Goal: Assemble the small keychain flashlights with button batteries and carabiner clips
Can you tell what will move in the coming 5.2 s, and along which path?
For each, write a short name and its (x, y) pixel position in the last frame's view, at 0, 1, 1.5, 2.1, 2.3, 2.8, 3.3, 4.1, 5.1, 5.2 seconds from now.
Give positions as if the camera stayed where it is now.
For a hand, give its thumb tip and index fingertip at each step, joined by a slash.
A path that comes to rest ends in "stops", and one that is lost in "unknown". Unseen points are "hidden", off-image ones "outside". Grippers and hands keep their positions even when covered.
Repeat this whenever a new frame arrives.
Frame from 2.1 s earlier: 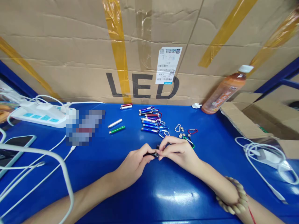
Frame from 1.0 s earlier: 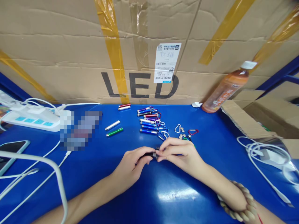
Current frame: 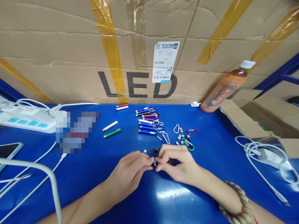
black flashlight body: hidden (139, 152) (142, 153) (147, 157) (147, 158) (146, 157) (146, 162) (146, 156) (148, 162) (146, 160)
small dark end cap: hidden hidden (167, 138) (156, 156) (156, 157) (155, 158) (156, 161) (154, 155) hidden hidden
left hand: (149, 163)/(152, 169) (146, 151)/(148, 146) (148, 153)/(153, 149) (150, 158)/(157, 157) (150, 160)/(157, 158) (147, 156)/(156, 157) (149, 162)/(150, 167) (148, 155)/(157, 152) (149, 161)/(152, 165) (148, 160)/(152, 166)
right hand: (154, 165)/(159, 171) (164, 145)/(163, 144) (166, 142)/(163, 138) (156, 155)/(155, 152) (155, 158)/(156, 154) (156, 158)/(155, 164) (156, 161)/(157, 168) (151, 156)/(157, 160) (149, 165)/(163, 167) (147, 165)/(160, 167)

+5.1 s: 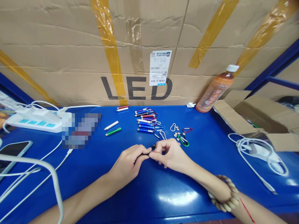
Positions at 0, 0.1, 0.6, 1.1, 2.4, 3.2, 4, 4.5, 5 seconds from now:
black flashlight body: (145, 154) (144, 153) (136, 145) (139, 145) (143, 148) (145, 152) (144, 153) (146, 153) (134, 138)
small dark end cap: hidden hidden hidden (160, 146) (153, 148) (151, 151) (152, 153) (152, 153) (156, 137)
left hand: (146, 153)/(149, 157) (146, 153)/(149, 158) (143, 143)/(145, 140) (145, 145)/(149, 141) (147, 149)/(153, 150) (148, 154)/(156, 149) (146, 154)/(151, 156) (146, 154)/(152, 154) (139, 138)/(142, 135)
right hand: (146, 156)/(158, 159) (145, 155)/(157, 159) (158, 144)/(162, 145) (163, 148)/(163, 146) (153, 147)/(152, 146) (151, 153)/(152, 150) (155, 152)/(154, 159) (149, 158)/(158, 159) (155, 136)/(161, 141)

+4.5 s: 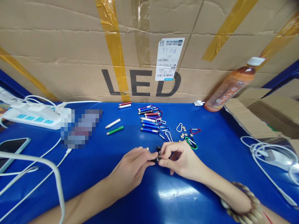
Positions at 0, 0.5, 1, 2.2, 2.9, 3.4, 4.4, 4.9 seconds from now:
black flashlight body: (152, 160) (138, 142) (140, 145) hidden hidden (111, 136) stops
silver flashlight body: (125, 106) (125, 106) (125, 106) (125, 106) (136, 109) (142, 143) (154, 160) (161, 176)
small dark end cap: (158, 159) (163, 141) (162, 141) (158, 150) hidden hidden hidden hidden
left hand: (151, 160)/(158, 159) (143, 141)/(147, 137) (143, 146)/(149, 145) (126, 113)/(129, 110) (136, 110)/(136, 110) (146, 143)/(148, 142) (158, 163)/(154, 161) (164, 179)/(157, 173)
right hand: (155, 166)/(165, 165) (163, 140)/(168, 145) (161, 141)/(167, 146) (162, 152)/(162, 154) (176, 144)/(175, 147) (162, 147)/(159, 140) (155, 153)/(150, 150) (157, 151)/(153, 149)

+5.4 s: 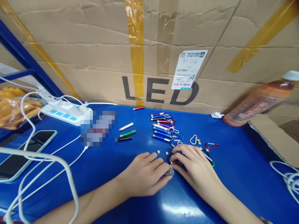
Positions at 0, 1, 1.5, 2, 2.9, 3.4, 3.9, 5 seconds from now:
silver flashlight body: (168, 172) (165, 165) (158, 154) (160, 157) (163, 162) (162, 160) (158, 160) (165, 163)
left hand: (170, 174)/(165, 172) (168, 168)/(165, 167) (160, 153)/(161, 156) (165, 158)/(162, 158) (166, 163)/(163, 168) (163, 158)/(163, 164) (163, 161)/(159, 164) (163, 164)/(170, 167)
right hand: (170, 161)/(171, 162) (171, 168)/(166, 165) (164, 168)/(160, 148) (168, 161)/(163, 155) (170, 162)/(169, 162) (174, 158)/(168, 156) (171, 157)/(167, 155) (172, 167)/(170, 167)

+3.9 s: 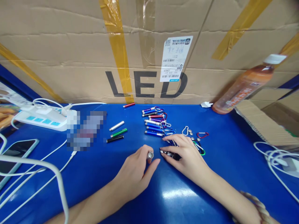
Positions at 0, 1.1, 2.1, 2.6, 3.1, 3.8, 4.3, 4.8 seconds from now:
silver flashlight body: (149, 157) (157, 160) (155, 157) (159, 162) (157, 158) (157, 157) (158, 162) (158, 163)
small dark end cap: hidden hidden (164, 152) (165, 161) (163, 159) (163, 157) (164, 164) (164, 164)
left hand: (155, 158)/(152, 161) (156, 161)/(163, 163) (156, 158)/(160, 158) (160, 162)/(165, 158) (156, 159)/(164, 155) (157, 159)/(164, 156) (156, 164)/(160, 166) (156, 162)/(163, 162)
right hand: (163, 152)/(159, 150) (163, 163)/(161, 163) (165, 152)/(165, 154) (163, 160)/(165, 160) (165, 163)/(162, 159) (164, 159)/(163, 158) (163, 163)/(165, 169) (162, 168)/(171, 171)

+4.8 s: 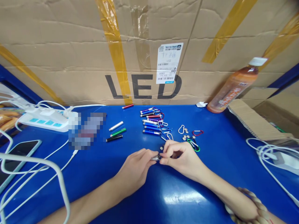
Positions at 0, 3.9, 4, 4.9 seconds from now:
silver flashlight body: (155, 158) hidden (149, 150) (150, 150)
small dark end cap: (159, 158) hidden hidden (152, 149)

